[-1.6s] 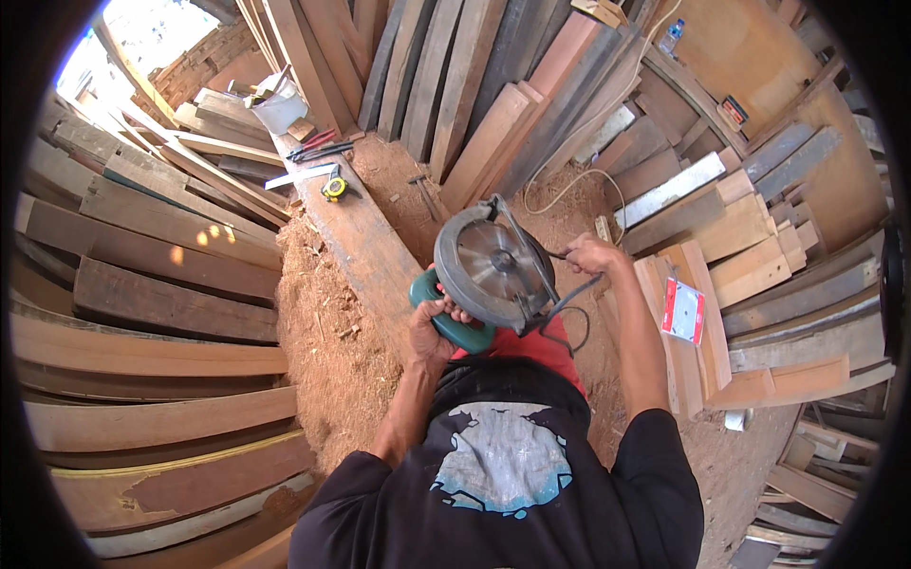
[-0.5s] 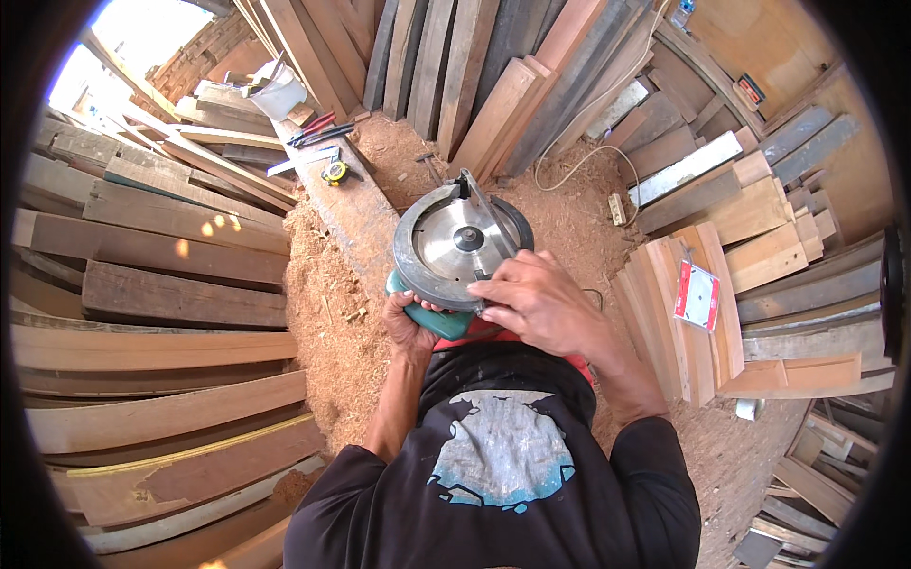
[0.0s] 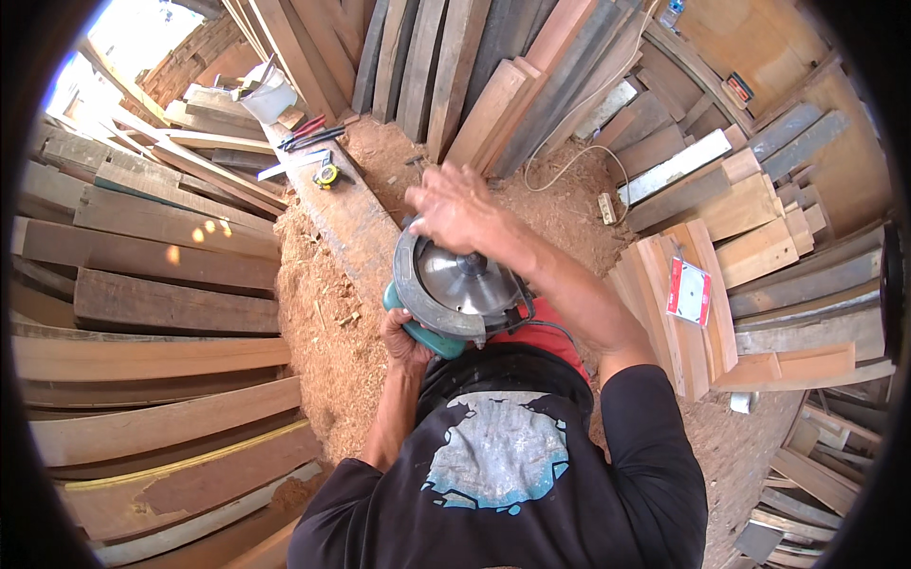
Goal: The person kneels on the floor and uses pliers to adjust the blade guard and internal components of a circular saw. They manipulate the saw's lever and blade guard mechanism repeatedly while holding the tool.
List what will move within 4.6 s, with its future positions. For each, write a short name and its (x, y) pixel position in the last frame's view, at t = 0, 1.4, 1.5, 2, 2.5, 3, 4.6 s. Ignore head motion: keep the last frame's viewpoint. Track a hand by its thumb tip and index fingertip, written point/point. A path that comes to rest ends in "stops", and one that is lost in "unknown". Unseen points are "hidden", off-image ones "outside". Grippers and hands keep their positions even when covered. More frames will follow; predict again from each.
green circular saw with silver blade: (458, 279) (439, 277) (437, 274) (434, 274) (408, 268) (377, 254) (379, 262)
left hand: (407, 310)/(415, 284) (402, 262)/(394, 234) (398, 266)/(388, 239) (389, 274)/(382, 248) (370, 278)/(359, 256) (349, 274)/(332, 259) (325, 258)/(309, 257)
right hand: (420, 232)/(426, 203) (465, 196)/(458, 170) (499, 207)/(491, 197) (477, 335)/(465, 357) (455, 318)/(467, 338) (427, 286)/(436, 297) (486, 275)/(488, 266)

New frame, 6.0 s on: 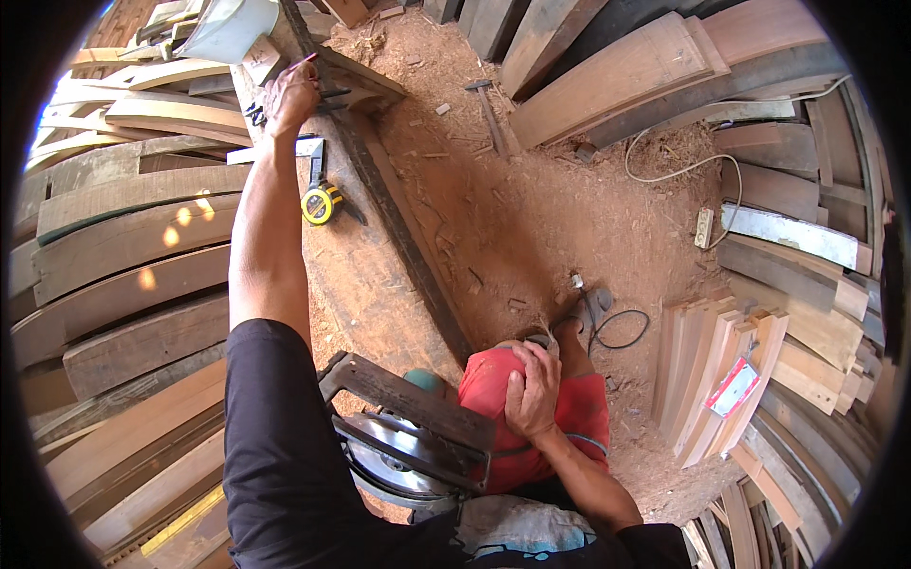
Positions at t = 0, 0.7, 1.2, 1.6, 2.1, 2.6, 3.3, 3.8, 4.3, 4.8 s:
green circular saw with silver blade: (403, 438) (403, 438) (403, 438) (403, 438) (403, 383) (393, 373) stops
red-handled pliers: (295, 71) (85, 389) outside (531, 528) (505, 551) (465, 561) (461, 555) (469, 518) (462, 561) (464, 556)
left hand: (314, 79)/(316, 72) (102, 358)/(83, 339) (504, 566)/outside (359, 450)/(306, 435) (362, 378)/(307, 333) (344, 361)/(309, 320) (342, 352)/(311, 310) (353, 350)/(319, 306) (345, 353)/(311, 312) (340, 355)/(309, 319)
right hand: (515, 374)/(521, 349) (542, 360)/(542, 337) (604, 523)/(538, 515) (533, 500)/(532, 482) (516, 530)/(507, 516) (501, 545)/(473, 519) (489, 533)/(474, 521) (490, 508)/(482, 506) (493, 537)/(474, 528) (500, 531)/(490, 524)

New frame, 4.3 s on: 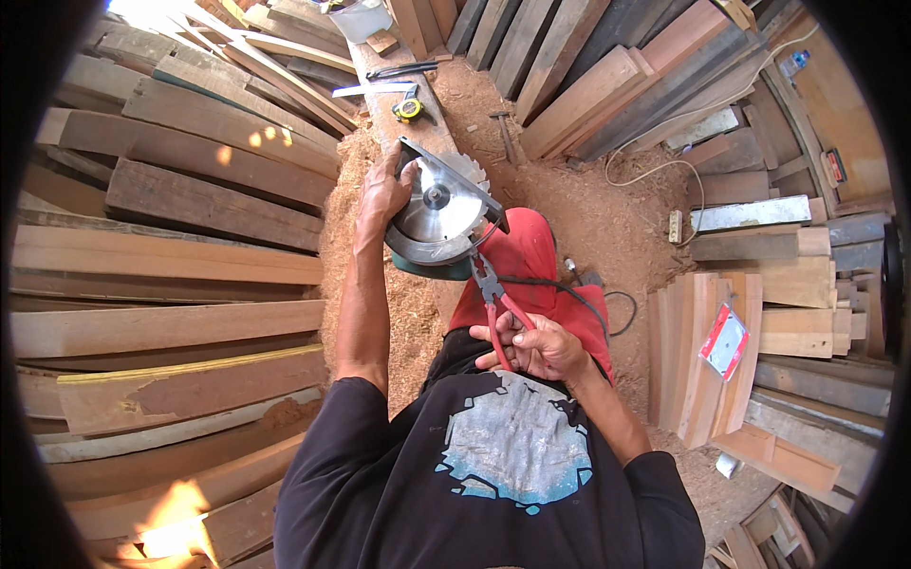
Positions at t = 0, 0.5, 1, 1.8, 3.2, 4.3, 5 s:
red-handled pliers: (497, 302) (498, 299) (516, 299) (542, 259) (543, 271) (553, 269) (534, 307)
left hand: (414, 164)/(397, 142) (410, 165)/(393, 146) (416, 169)/(396, 145) (422, 174)/(393, 149) (431, 184)/(409, 147) (408, 164)/(393, 144) (406, 167)/(401, 156)
right hand: (520, 340)/(499, 327) (528, 333)/(516, 325) (535, 335)/(532, 319) (548, 288)/(556, 288) (557, 297)/(565, 294) (561, 295)/(568, 291) (543, 329)/(534, 332)

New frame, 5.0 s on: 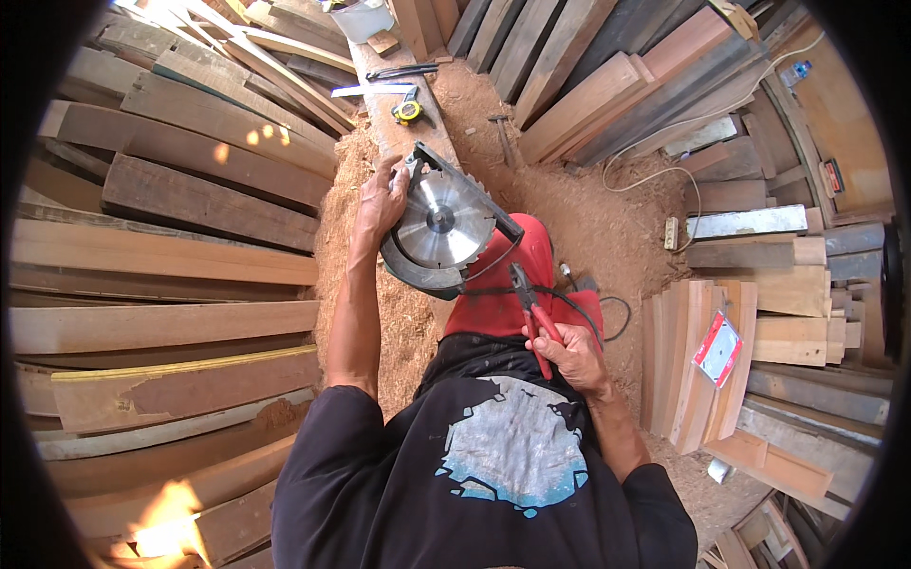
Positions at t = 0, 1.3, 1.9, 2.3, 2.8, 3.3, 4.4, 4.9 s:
red-handled pliers: (531, 313) (516, 313) (513, 311) (504, 314) (507, 307) (511, 309) (504, 310) (518, 307)
left hand: (406, 170)/(401, 158) (388, 174)/(387, 166) stops
right hand: (539, 336)/(530, 338) (543, 360)/(539, 352) (536, 354)/(532, 348) (531, 356)/(525, 346) (526, 355)/(517, 348) (529, 352)/(526, 345) (522, 346)/(518, 349) (530, 349)/(519, 318)

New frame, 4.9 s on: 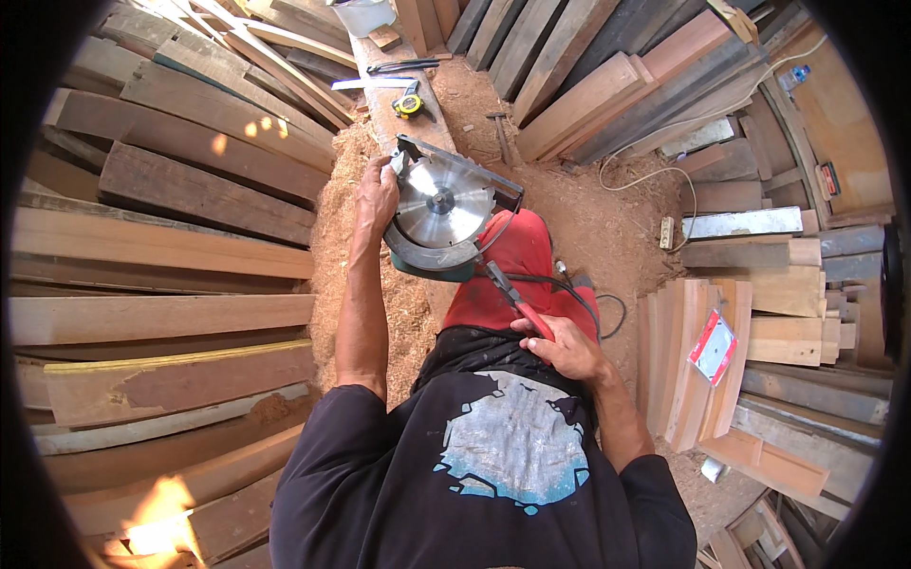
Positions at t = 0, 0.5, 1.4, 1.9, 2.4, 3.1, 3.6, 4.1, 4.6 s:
right hand: (529, 342)/(518, 311) (527, 338)/(518, 313) (518, 336)/(513, 345) (521, 335)/(519, 342) (518, 342)/(507, 333) (515, 336)/(520, 336) (514, 339)/(518, 344) (517, 333)/(517, 345) (528, 342)/(524, 310)

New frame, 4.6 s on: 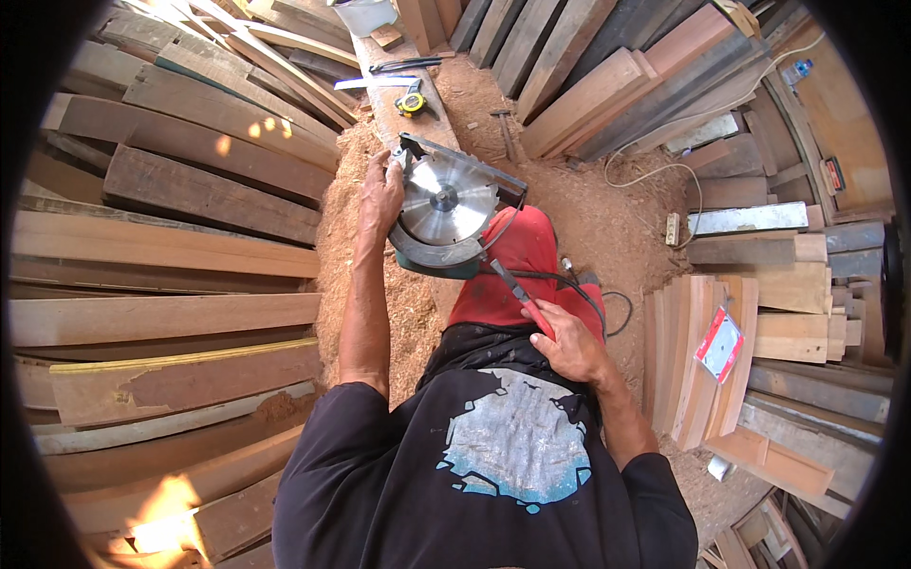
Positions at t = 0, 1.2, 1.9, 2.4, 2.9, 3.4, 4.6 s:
red-handled pliers: (524, 299) (515, 297) (514, 298) (562, 277) (564, 162) (450, 135) (427, 139)
black saw power cord: (582, 293) (582, 293) (582, 293) (582, 293) (582, 293) (582, 293) (592, 309)
left hand: (395, 163)/(386, 151) (398, 163)/(389, 149) (395, 162)/(385, 146) (403, 163)/(392, 152) (413, 164)/(405, 152) (396, 183)/(393, 169) (396, 175)/(393, 162)
right hand: (533, 339)/(529, 307) (525, 334)/(530, 327) (526, 337)/(528, 333) (574, 314)/(568, 294) (567, 193)/(576, 198) (460, 155)/(473, 153) (596, 334)/(589, 328)

